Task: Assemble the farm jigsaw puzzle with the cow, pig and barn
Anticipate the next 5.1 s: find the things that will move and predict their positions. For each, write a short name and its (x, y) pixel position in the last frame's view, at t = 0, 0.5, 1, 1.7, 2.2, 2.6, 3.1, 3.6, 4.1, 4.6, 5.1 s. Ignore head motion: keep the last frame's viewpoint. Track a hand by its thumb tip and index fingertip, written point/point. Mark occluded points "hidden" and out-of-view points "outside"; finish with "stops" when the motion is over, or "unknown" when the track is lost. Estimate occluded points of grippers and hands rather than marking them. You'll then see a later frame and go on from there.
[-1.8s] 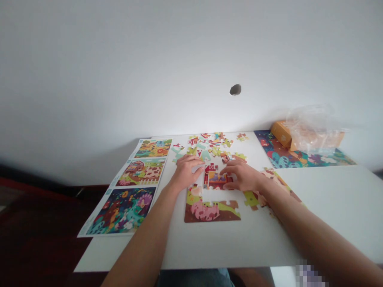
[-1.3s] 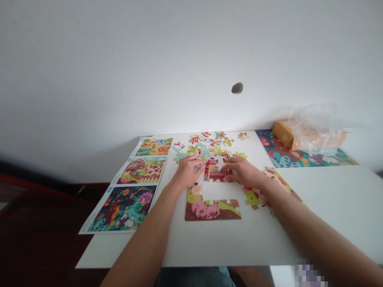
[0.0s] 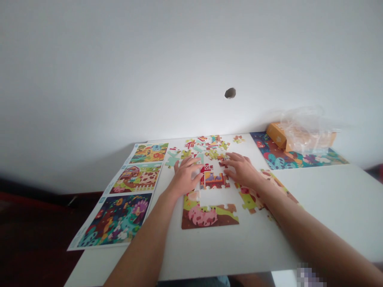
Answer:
left hand: (199, 173)/(204, 167) (189, 167)/(192, 162) (194, 169)/(196, 163) (193, 168)/(191, 160) (193, 168)/(191, 162) (193, 168)/(190, 162) (193, 168)/(189, 159) (193, 168)/(191, 162) (193, 168)/(194, 165) (193, 169)/(192, 169) (193, 169)/(191, 168)
right hand: (227, 169)/(222, 163) (230, 165)/(228, 164) (231, 165)/(228, 164) (230, 165)/(228, 164) (231, 165)/(228, 164) (231, 165)/(228, 164) (228, 161)/(226, 161) (199, 151)/(201, 147) (203, 151)/(202, 148) (214, 152)/(212, 146) (188, 147)/(191, 139)

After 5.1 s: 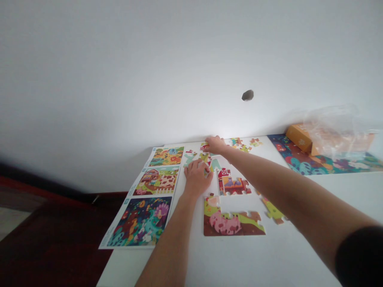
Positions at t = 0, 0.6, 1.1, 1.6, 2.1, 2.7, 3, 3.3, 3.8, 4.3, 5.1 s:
pink pig puzzle section: (229, 223) (229, 223) (229, 223) (229, 223) (235, 228) (237, 230) (237, 230) (237, 230) (243, 232) stops
left hand: (209, 172)/(208, 172) (208, 171)/(209, 168) (223, 182)/(227, 177) (211, 175)/(217, 173) (216, 202)/(216, 199) (221, 202)/(217, 199) (220, 199)/(214, 198) (214, 208)/(205, 209) (221, 209)/(209, 209) (222, 209)/(209, 209) (221, 209)/(210, 207)
right hand: (203, 150)/(205, 142) (224, 155)/(220, 151) (275, 170)/(269, 165) (244, 196)/(235, 189) (242, 190)/(236, 185) (245, 195)/(238, 188) (243, 195)/(236, 188) (243, 192)/(237, 185) (239, 196)/(232, 190) (238, 200)/(232, 189) (237, 200)/(227, 190)

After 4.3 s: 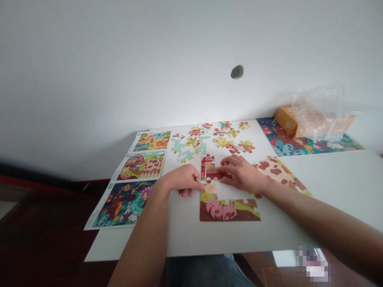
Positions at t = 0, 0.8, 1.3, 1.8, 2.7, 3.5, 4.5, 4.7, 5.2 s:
red barn puzzle section: (213, 170) (214, 170) (220, 167) (221, 171) (218, 169) (217, 172) stops
left hand: (206, 190)/(194, 191) (206, 190)/(196, 188) (206, 191)/(196, 189) (205, 190)/(194, 190) (211, 189)/(200, 189) (212, 189)/(200, 189) (211, 181)/(199, 187) (211, 180)/(199, 187) (213, 170)/(210, 172)
right hand: (222, 181)/(217, 171) (221, 181)/(212, 172) (222, 177)/(217, 172) (225, 181)/(218, 175) (220, 179)/(215, 174) (221, 182)/(214, 178) (221, 182)/(214, 180) (226, 178)/(218, 176) (228, 179)/(223, 179)

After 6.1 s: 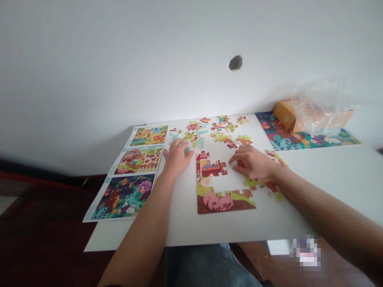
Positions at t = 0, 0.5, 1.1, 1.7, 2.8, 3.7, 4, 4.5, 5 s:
red barn puzzle section: (210, 167) (210, 167) (210, 167) (211, 168) (206, 167) (201, 166) stops
pink pig puzzle section: (221, 201) (221, 201) (221, 201) (222, 202) (215, 200) (209, 197) stops
barn door puzzle piece: (232, 144) (232, 144) (229, 151) (226, 154) (230, 161) (225, 166) (222, 166) (221, 164) (223, 167)
left hand: (191, 151)/(190, 143) (189, 148)/(189, 142) (214, 164)/(219, 160) (215, 171)/(218, 165) (209, 175)/(212, 167) (202, 172)/(209, 165) (202, 171)/(212, 165) stops
right hand: (236, 167)/(230, 166) (234, 153)/(232, 142) (228, 158)/(226, 155) (230, 157)/(225, 154) (234, 164)/(227, 162) (225, 170)/(221, 164) (223, 172)/(216, 167) (222, 170)/(215, 169) (245, 168)/(238, 146)

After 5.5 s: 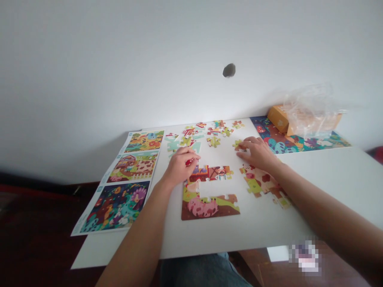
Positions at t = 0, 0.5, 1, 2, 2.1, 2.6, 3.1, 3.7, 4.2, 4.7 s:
left hand: (196, 160)/(201, 160) (184, 155)/(185, 151) (192, 156)/(195, 151) (178, 152)/(183, 148) (179, 153)/(185, 148) (191, 155)/(194, 151) (191, 154)/(194, 150) (186, 152)/(187, 147) (187, 152)/(187, 145) (189, 151)/(189, 146)

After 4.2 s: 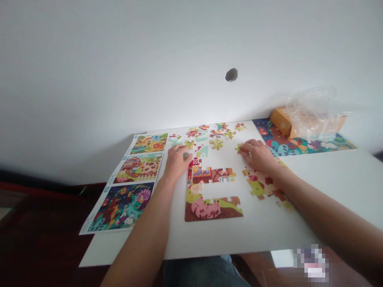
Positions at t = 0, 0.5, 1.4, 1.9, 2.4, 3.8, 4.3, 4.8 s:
red and white roof puzzle piece: (204, 128) (204, 128) (204, 128) (204, 128) (204, 128) (204, 126) (210, 188) (211, 184)
left hand: (191, 153)/(191, 147) (192, 153)/(193, 148) (189, 146)/(189, 144) (186, 149)/(191, 146) (190, 149)/(195, 147) (203, 159)/(207, 155) (204, 158)/(207, 154) (206, 165)/(210, 160)
right hand: (244, 152)/(240, 149) (244, 152)/(240, 149) (244, 153)/(240, 148) (244, 153)/(240, 149) (244, 152)/(240, 148) (207, 126)/(205, 123) (218, 185)/(216, 184) (214, 196)/(208, 179)

